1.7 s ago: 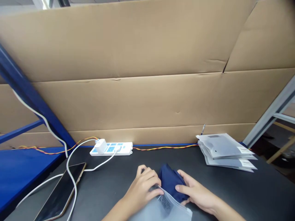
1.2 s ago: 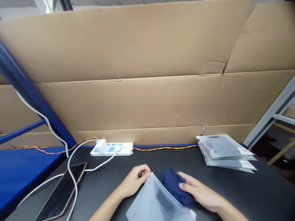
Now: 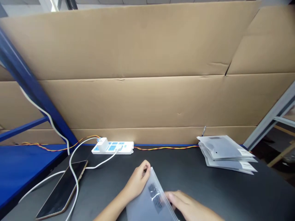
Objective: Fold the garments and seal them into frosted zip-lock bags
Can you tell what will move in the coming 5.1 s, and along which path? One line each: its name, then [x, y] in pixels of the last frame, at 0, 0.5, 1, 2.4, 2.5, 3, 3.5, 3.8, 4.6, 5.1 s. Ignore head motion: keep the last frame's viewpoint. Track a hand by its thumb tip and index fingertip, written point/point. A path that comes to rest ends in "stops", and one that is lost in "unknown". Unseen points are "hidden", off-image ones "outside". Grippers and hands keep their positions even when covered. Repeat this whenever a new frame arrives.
navy blue garment: [154, 206] [151, 202] [156, 196] [177, 197] [177, 196] [154, 154] stops
frosted zip-lock bag: [150, 200] [150, 198] [156, 190] [178, 195] [177, 193] [152, 154] stops
frosted zip-lock bag: [225, 147] [225, 147] [225, 147] [225, 147] [225, 147] [225, 147] [225, 147] [225, 147] [224, 148] [220, 151]
left hand: [151, 167]/[150, 173] [149, 164]/[148, 170] [142, 158]/[141, 163] [151, 185]/[146, 191] [150, 180]/[148, 186] [155, 184]/[162, 171] [154, 188]/[162, 181] [158, 194]/[165, 187] [158, 192]/[166, 187] [161, 192]/[166, 187]
right hand: [169, 203]/[163, 205] [169, 207]/[159, 186] [174, 185]/[171, 176] [188, 163]/[191, 165] [188, 163]/[191, 165] [169, 142]/[169, 142] [175, 168]/[173, 171] [185, 181]/[184, 185] [215, 158]/[211, 149] [221, 158]/[215, 154]

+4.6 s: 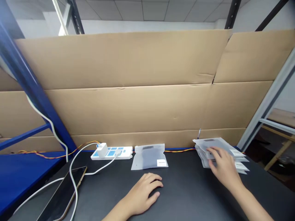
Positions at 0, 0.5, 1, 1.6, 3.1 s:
frosted zip-lock bag: [218, 149] [213, 152] [185, 210] [176, 211] [164, 205]
left hand: [157, 194]/[164, 189] [160, 193]/[164, 188] [164, 191]/[161, 204] [161, 193]/[157, 206] [159, 180]/[156, 190]
right hand: [210, 159]/[206, 151] [215, 158]/[209, 155] [162, 216]/[163, 210] [174, 199]/[174, 201] [172, 218]/[169, 209]

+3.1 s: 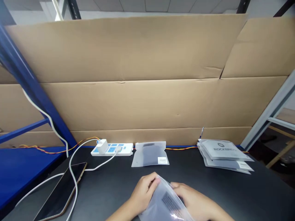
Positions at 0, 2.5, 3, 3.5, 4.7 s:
frosted zip-lock bag: [165, 204] [106, 193] stops
navy blue garment: [164, 207] [174, 204] [182, 208] [192, 214] [174, 198]
right hand: [173, 218]/[170, 208] [215, 201]/[213, 193] unknown

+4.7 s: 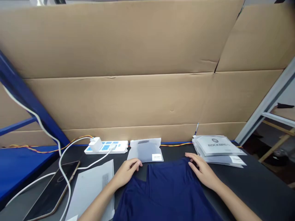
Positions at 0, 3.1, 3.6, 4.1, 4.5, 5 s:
frosted zip-lock bag: [92, 192] [92, 192] [92, 192] [93, 200] [105, 203] [150, 216]
navy blue garment: [167, 194] hidden hidden [181, 207] [195, 203] [181, 189]

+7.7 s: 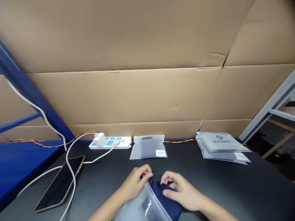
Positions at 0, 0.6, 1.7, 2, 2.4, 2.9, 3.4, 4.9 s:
frosted zip-lock bag: [143, 207] [138, 199] [133, 208] [134, 208] [145, 204] [152, 200] [159, 204] [169, 189]
navy blue garment: [167, 200] [162, 198] [137, 213] [136, 213] [146, 210] [152, 206] [159, 209] [169, 191]
left hand: [152, 172]/[149, 179] [145, 170]/[142, 177] [153, 186]/[146, 188] [153, 182]/[146, 185] [151, 168]/[145, 174] [147, 163]/[143, 170] [151, 186]/[154, 184] [150, 179]/[153, 169]
right hand: [165, 197]/[165, 189] [164, 195]/[160, 184] outside/[152, 214] unknown

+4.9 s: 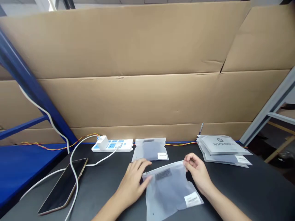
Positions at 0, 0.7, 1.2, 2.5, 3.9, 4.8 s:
frosted zip-lock bag: [171, 190] [152, 154] [146, 148] stops
navy blue garment: [171, 192] [154, 154] [148, 147] [147, 149] stops
frosted ROCKBROS zip-lock bag: [223, 145] [223, 145] [223, 145] [223, 145] [178, 208] [165, 192]
left hand: [152, 181]/[155, 171] [144, 163]/[154, 156] [157, 159]/[159, 143] [161, 190]/[170, 182] [174, 201]/[172, 207] [151, 163]/[148, 172]
right hand: [183, 160]/[188, 162] [184, 159]/[184, 159] [181, 163]/[180, 166] [183, 168]/[180, 170] [170, 191]/[173, 197] [185, 178]/[182, 180]

